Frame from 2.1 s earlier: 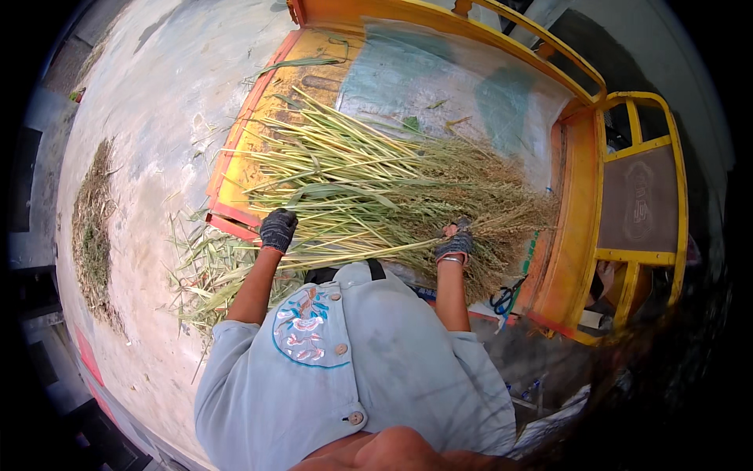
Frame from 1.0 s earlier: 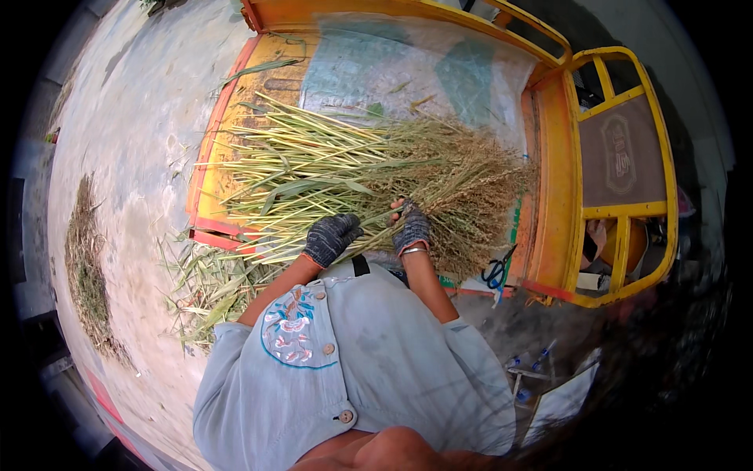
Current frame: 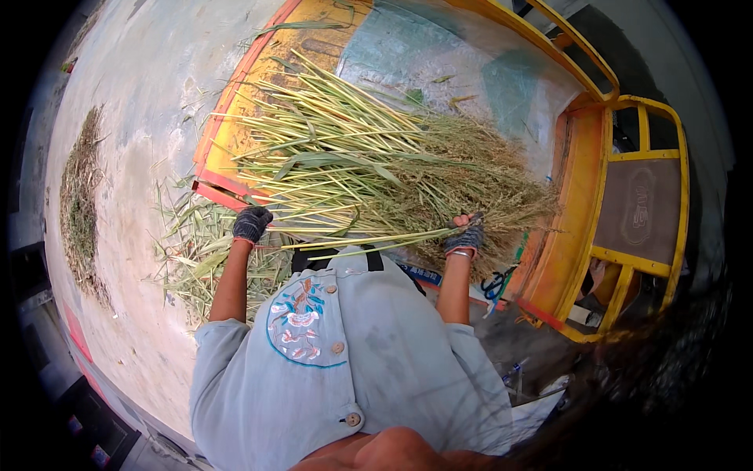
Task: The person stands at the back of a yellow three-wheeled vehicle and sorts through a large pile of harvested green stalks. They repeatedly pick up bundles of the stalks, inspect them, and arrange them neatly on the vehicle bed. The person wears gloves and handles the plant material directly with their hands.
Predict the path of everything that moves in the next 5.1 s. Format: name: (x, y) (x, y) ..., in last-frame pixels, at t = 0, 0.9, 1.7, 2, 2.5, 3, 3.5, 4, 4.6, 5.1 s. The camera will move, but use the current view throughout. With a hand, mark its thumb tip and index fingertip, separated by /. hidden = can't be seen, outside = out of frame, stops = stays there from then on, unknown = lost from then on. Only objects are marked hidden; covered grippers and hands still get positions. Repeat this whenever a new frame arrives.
bundle of green stalks with seed heads: (440, 233) (420, 208) (406, 209) (415, 212) (411, 211) (414, 215) (424, 214) (443, 216) (434, 230) (412, 228)
stalk with broad green leaves: (335, 159) (335, 159) (335, 159) (335, 159) (335, 159) (335, 159) (335, 159) (335, 159) (354, 157) (346, 157)
left hand: (273, 220)/(268, 216) (371, 168)/(370, 163) (397, 205)/(391, 196) (391, 218)/(384, 211) (385, 222)/(379, 205) (383, 210)/(377, 205) (302, 203)/(296, 197) (216, 231)/(203, 233) (351, 172)/(352, 154) (343, 165)/(337, 153)
right hand: (478, 213)/(473, 219) (445, 185)/(432, 179) (419, 187)/(414, 183) (433, 188)/(428, 188) (425, 179)/(417, 183) (421, 181)/(414, 189) (457, 189)/(450, 192) (476, 196)/(469, 200) (466, 212)/(461, 209) (444, 207)/(434, 204)

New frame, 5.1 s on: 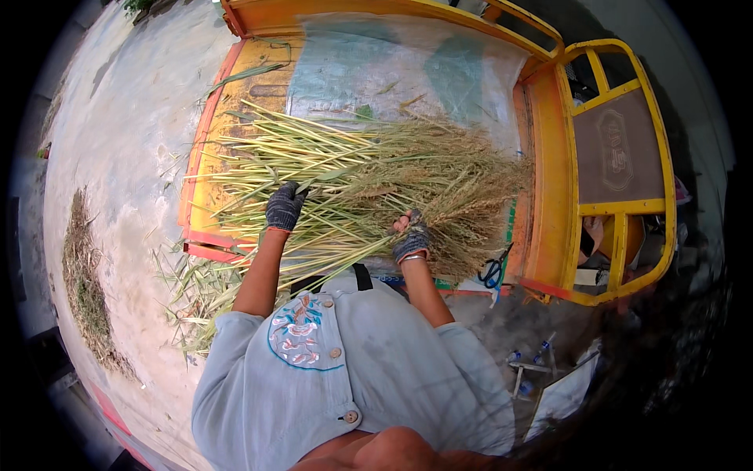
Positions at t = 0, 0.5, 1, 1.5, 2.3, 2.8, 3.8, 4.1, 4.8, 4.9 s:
bundle of green stalks with seed heads: (392, 240) (389, 246) (366, 240) (398, 226) (400, 242) (390, 230) (395, 232) (394, 230) stops
stalk with broad green leaves: (313, 188) (335, 211) (350, 245) hidden hidden hidden hidden hidden hidden hidden
left hand: (309, 197)/(302, 187) (318, 220)/(317, 211) (342, 254)/(342, 246) (263, 303)/(256, 296) (320, 190)/(317, 188) (325, 250)/(323, 243) (348, 194)/(343, 180) (342, 215)/(339, 209) (326, 259)/(323, 250) (338, 254)/(336, 247)
right hand: (418, 213)/(408, 212) (401, 217)/(397, 218) (377, 211)/(370, 211) (417, 197)/(407, 202) (416, 218)/(414, 225) (408, 202)/(401, 203) (406, 214)/(404, 217) (406, 211)/(405, 214) (411, 204)/(409, 210) (408, 203)/(404, 208)

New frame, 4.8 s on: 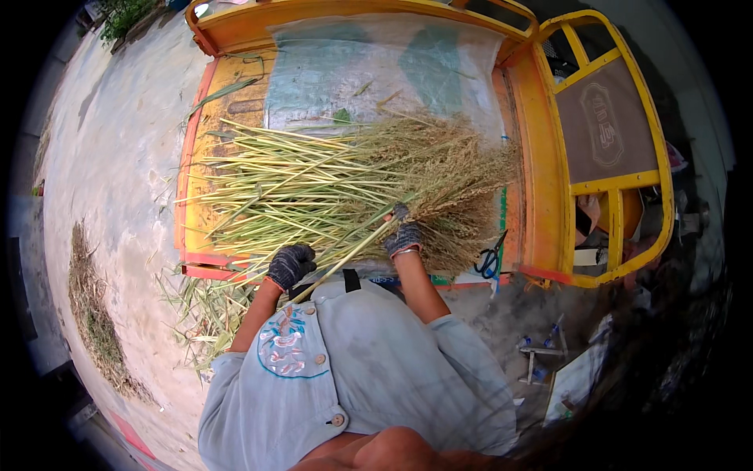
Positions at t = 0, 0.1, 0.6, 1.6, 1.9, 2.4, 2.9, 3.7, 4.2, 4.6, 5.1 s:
bundle of green stalks with seed heads: (384, 228) (381, 228) (388, 221) (388, 232) (384, 237) (379, 235) (357, 223) (383, 230) (362, 230) (347, 211) (351, 163)
left hand: (316, 267)/(312, 259) (326, 262)/(324, 255) (291, 273)/(291, 277) (341, 195)/(341, 193) (312, 204)/(307, 195) (275, 197)/(275, 196) (307, 235)/(307, 230) (240, 327)/(232, 324) (334, 262)/(328, 222) (315, 222)/(319, 212) (332, 188)/(345, 160)
right hand: (397, 204)/(396, 210) (394, 203)/(390, 208) (404, 200)/(401, 207) (401, 212)/(396, 212) (395, 214)/(393, 214) (392, 212)/(388, 215) (381, 204)/(378, 201) (409, 201)/(405, 210) (387, 209)/(383, 214) (374, 228)/(363, 229) (363, 260)/(358, 263)

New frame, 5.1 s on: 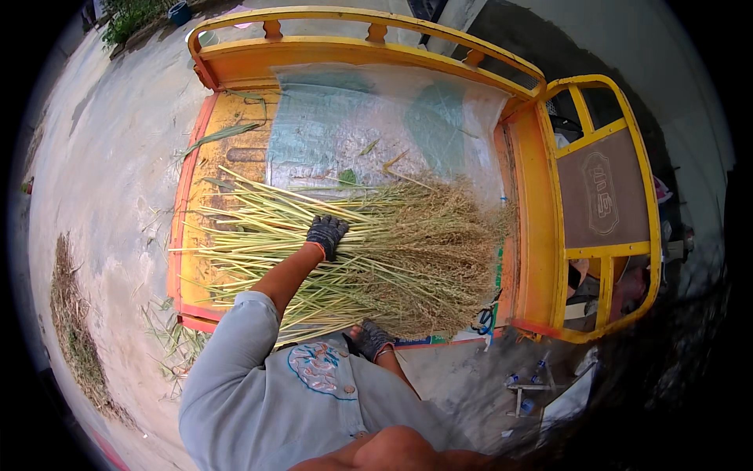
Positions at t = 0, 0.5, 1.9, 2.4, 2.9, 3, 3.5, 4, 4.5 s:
long dark green leaf: (225, 133) (225, 133) (225, 133) (225, 133) (225, 133) (225, 133) (215, 139) (167, 182) hidden
thin curled green leaf: (249, 97) (249, 97) (249, 97) (249, 97) (249, 97) (249, 97) (249, 97) (175, 165) hidden
dry tan leaf scrap: (394, 160) (394, 160) (354, 156) (444, 235) hidden hidden hidden hidden hidden
left hand: (334, 255)/(346, 226) (332, 252)/(342, 233) (347, 238)/(352, 228) (353, 242)/(355, 220) (248, 199)/(233, 186) (230, 200)/(215, 190) (223, 205)/(215, 195) stops
right hand: (364, 321)/(359, 324) (340, 308)/(343, 289) (372, 152)/(374, 148) (424, 239)/(425, 236) (375, 264)/(380, 258) (336, 181)/(339, 166) (246, 129)/(258, 111) (176, 204)/(176, 198) (177, 214)/(177, 203)

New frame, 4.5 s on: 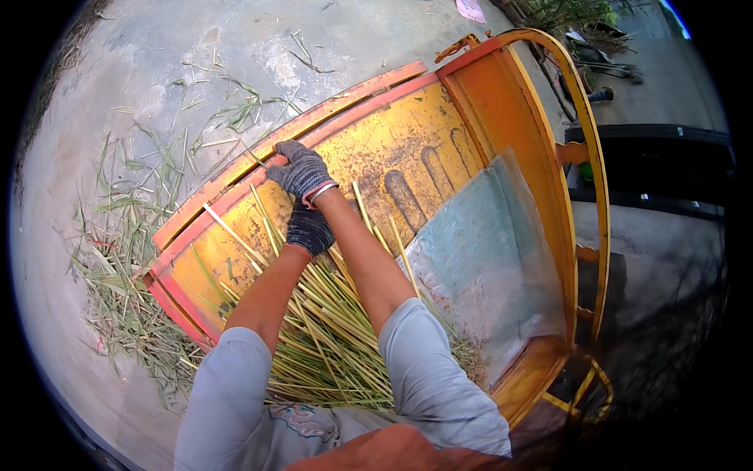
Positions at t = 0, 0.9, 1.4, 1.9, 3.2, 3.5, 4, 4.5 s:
bunch of stalks with brown seed heads: hidden hidden (445, 359) (446, 385) (443, 378) (465, 362) (466, 307) (461, 319)
left hand: (330, 216)/(328, 195) (416, 350)/(427, 332) (427, 370)/(437, 357) (435, 391)/(426, 387) (430, 388)/(438, 377) (464, 367)/(461, 359) (463, 314)/(461, 305) (460, 325)/(454, 319)
right hand: (267, 178)/(276, 155) (360, 440)/(360, 435) (375, 442)/(371, 439) (434, 414)/(430, 406) (422, 398)/(406, 399) (410, 393)/(395, 393) (393, 388)/(379, 389) (384, 398)/(376, 399)

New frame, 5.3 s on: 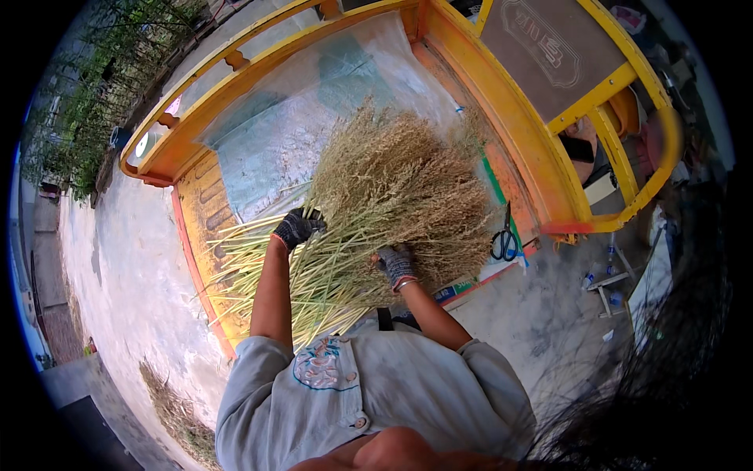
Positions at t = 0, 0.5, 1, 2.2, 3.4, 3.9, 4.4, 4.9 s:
bunch of stalks with brown seed heads: (327, 212) (341, 240) (337, 250) (377, 258) (224, 267) (252, 271) (246, 288) (223, 341)
left hand: (324, 225)/(319, 222) (341, 254)/(337, 250) (332, 269)/(338, 268) (298, 247)/(296, 244) (241, 279)/(247, 276) (264, 287)/(268, 288) (258, 298)/(263, 298) (239, 346)/(240, 341)
right hand: (374, 256)/(383, 261) (337, 267)/(343, 262) (359, 254)/(353, 253) (365, 265)/(364, 271) (345, 249)/(355, 235) (339, 247)/(334, 233) (340, 214)/(332, 204) (324, 232)/(324, 228)

